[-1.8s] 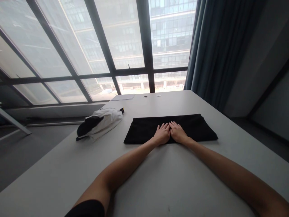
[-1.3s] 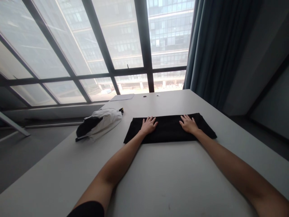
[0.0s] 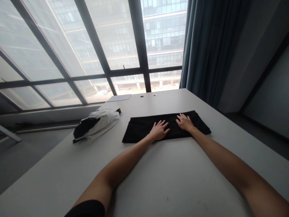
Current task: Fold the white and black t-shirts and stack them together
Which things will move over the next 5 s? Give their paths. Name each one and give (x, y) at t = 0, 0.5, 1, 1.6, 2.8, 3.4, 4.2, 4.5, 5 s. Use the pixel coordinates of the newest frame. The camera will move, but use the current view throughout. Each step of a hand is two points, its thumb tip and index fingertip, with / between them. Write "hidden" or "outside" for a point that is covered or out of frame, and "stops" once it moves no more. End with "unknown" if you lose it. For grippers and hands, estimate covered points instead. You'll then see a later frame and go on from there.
right hand: (176, 120)/(177, 116) (191, 108)/(184, 108) (206, 105)/(201, 103) (184, 116)/(188, 112) (185, 116)/(188, 113) (173, 123)/(172, 118) (171, 121)/(167, 116) (169, 126)/(166, 121) (169, 122)/(167, 118)

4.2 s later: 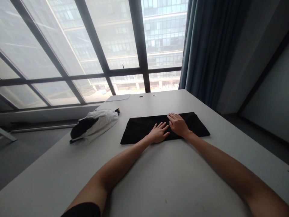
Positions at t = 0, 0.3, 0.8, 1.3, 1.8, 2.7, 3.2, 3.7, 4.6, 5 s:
right hand: (170, 122)/(166, 116) (168, 126)/(165, 122) (168, 122)/(166, 118) (183, 118)/(185, 114) stops

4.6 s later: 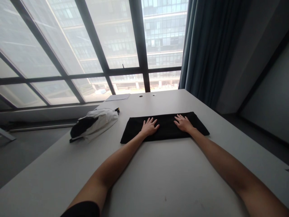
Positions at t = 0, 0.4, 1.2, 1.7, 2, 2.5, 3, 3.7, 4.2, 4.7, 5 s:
left hand: (159, 125)/(157, 120) (167, 121)/(165, 115) (168, 121)/(164, 117) (168, 121)/(165, 117) (159, 117)/(155, 113) (150, 114)/(147, 111) (153, 115)/(151, 111) (170, 123)/(169, 117) (173, 127)/(172, 121) stops
right hand: (175, 121)/(175, 117) (174, 121)/(174, 117) (169, 119)/(168, 115) (185, 116)/(186, 113) (186, 116)/(186, 113) (185, 116)/(186, 113) (185, 116)/(186, 113) (191, 111)/(190, 110) (194, 116)/(197, 117) (193, 119)/(198, 119) (193, 119)/(196, 119)

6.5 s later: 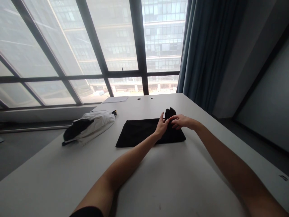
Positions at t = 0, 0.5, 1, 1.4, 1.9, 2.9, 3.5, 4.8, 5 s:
black t-shirt: (154, 131) (154, 131) (153, 131) (147, 128) (140, 132) stops
left hand: (169, 119)/(164, 112) (167, 127)/(169, 115) (165, 123)/(165, 113) (145, 117)/(147, 107) (130, 128)/(130, 120) (127, 132)/(129, 121) (136, 125)/(134, 120) (136, 125)/(134, 120) (140, 125)/(139, 118)
right hand: (170, 123)/(169, 121) (177, 116)/(174, 112) (174, 116)/(171, 113) (160, 130)/(158, 118) (162, 141)/(152, 130) (159, 142)/(150, 136) (159, 143)/(150, 137) (143, 133)/(144, 127) (145, 124)/(146, 118)

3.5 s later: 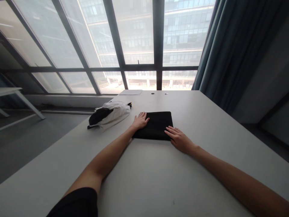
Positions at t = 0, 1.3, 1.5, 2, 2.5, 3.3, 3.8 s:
black t-shirt: (154, 125) (154, 125) (154, 125) (154, 125) (154, 125) (155, 124) (172, 115)
left hand: (150, 118)/(148, 113) (150, 118)/(149, 113) (154, 118)/(153, 112) (155, 118)/(153, 113) (143, 116)/(140, 114) (145, 120)/(141, 118) (158, 110)/(157, 104)
right hand: (173, 139)/(164, 131) (157, 127)/(158, 121) (159, 118)/(160, 113) (163, 116)/(165, 112) (173, 117)/(173, 115) (167, 126)/(168, 123) (186, 113)/(184, 111)

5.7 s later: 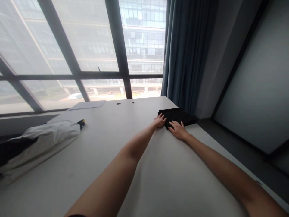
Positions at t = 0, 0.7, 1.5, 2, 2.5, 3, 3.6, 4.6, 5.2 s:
white t-shirt with black parts: (41, 143) (41, 143) (41, 143) (41, 143) (41, 143) (41, 143) (41, 143) (45, 148) (64, 145)
right hand: (170, 126)/(170, 120) (157, 141)/(154, 140) (129, 150)/(130, 143) stops

